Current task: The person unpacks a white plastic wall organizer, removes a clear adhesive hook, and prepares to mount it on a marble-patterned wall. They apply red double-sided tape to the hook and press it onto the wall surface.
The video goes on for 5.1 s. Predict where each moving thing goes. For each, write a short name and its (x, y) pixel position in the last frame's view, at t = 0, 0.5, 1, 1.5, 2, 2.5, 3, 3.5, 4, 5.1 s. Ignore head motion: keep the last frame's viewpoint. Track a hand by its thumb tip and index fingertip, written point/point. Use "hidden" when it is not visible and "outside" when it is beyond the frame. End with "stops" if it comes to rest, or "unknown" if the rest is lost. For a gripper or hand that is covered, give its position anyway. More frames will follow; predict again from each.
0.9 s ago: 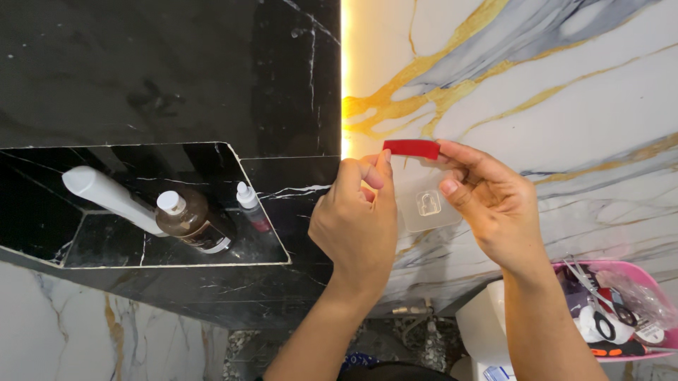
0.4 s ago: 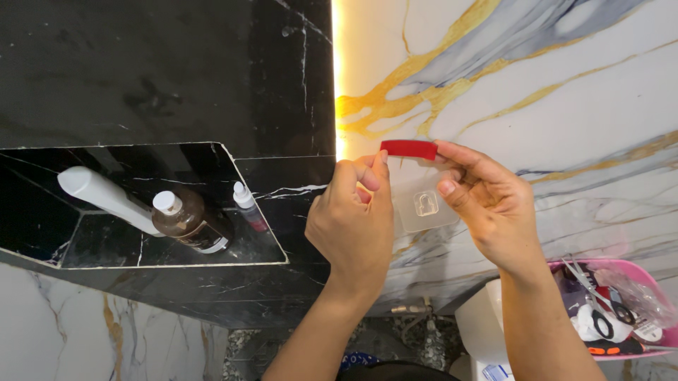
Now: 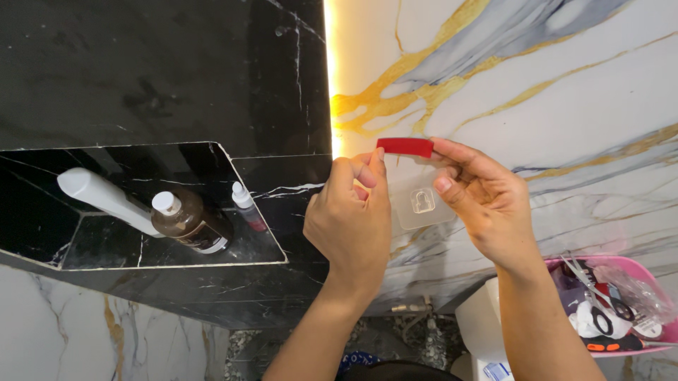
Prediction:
clear adhesive hook: (423, 200) (422, 199) (429, 202) (430, 205) (466, 205) (453, 179) (434, 178) hidden hidden hidden
left hand: (382, 156)/(368, 184) (382, 155)/(370, 178) (381, 173)/(382, 153) (386, 182)/(400, 146) (392, 184)/(391, 149) (428, 181)/(396, 148) (404, 172)/(400, 145) (394, 171)/(401, 143) (405, 176)/(381, 149) (395, 174)/(377, 148)
right hand: (437, 182)/(435, 146) (438, 182)/(436, 145) (435, 188)/(434, 145) (437, 188)/(436, 145) (480, 181)/(469, 155) (434, 191)/(423, 149) (417, 175)/(410, 143) (420, 181)/(418, 164) (419, 181)/(426, 144) (443, 170)/(451, 141)

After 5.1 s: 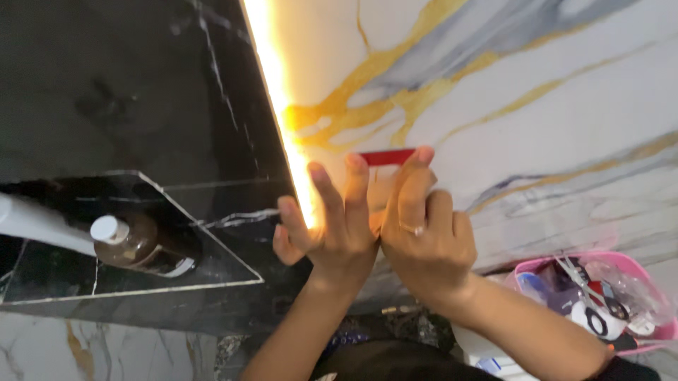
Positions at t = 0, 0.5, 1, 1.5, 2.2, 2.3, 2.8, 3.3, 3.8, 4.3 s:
clear adhesive hook: hidden hidden hidden (462, 194) (394, 196) (387, 184) (381, 171) stops
left hand: (371, 183)/(349, 155) (388, 185)/(388, 149) (380, 187)/(369, 157) (409, 196)/(353, 156) (382, 215)/(388, 204) (374, 207)/(374, 190) (372, 192)/(343, 159) (375, 188)/(348, 154) (375, 191)/(348, 161) (373, 194)/(356, 168)
right hand: (424, 179)/(432, 147) (416, 195)/(413, 147) (407, 194)/(418, 152) (510, 175)/(501, 147) (463, 194)/(454, 157) (428, 193)/(436, 163) (407, 180)/(419, 161) (409, 177)/(419, 154) (406, 177)/(412, 158) (407, 177)/(412, 162)

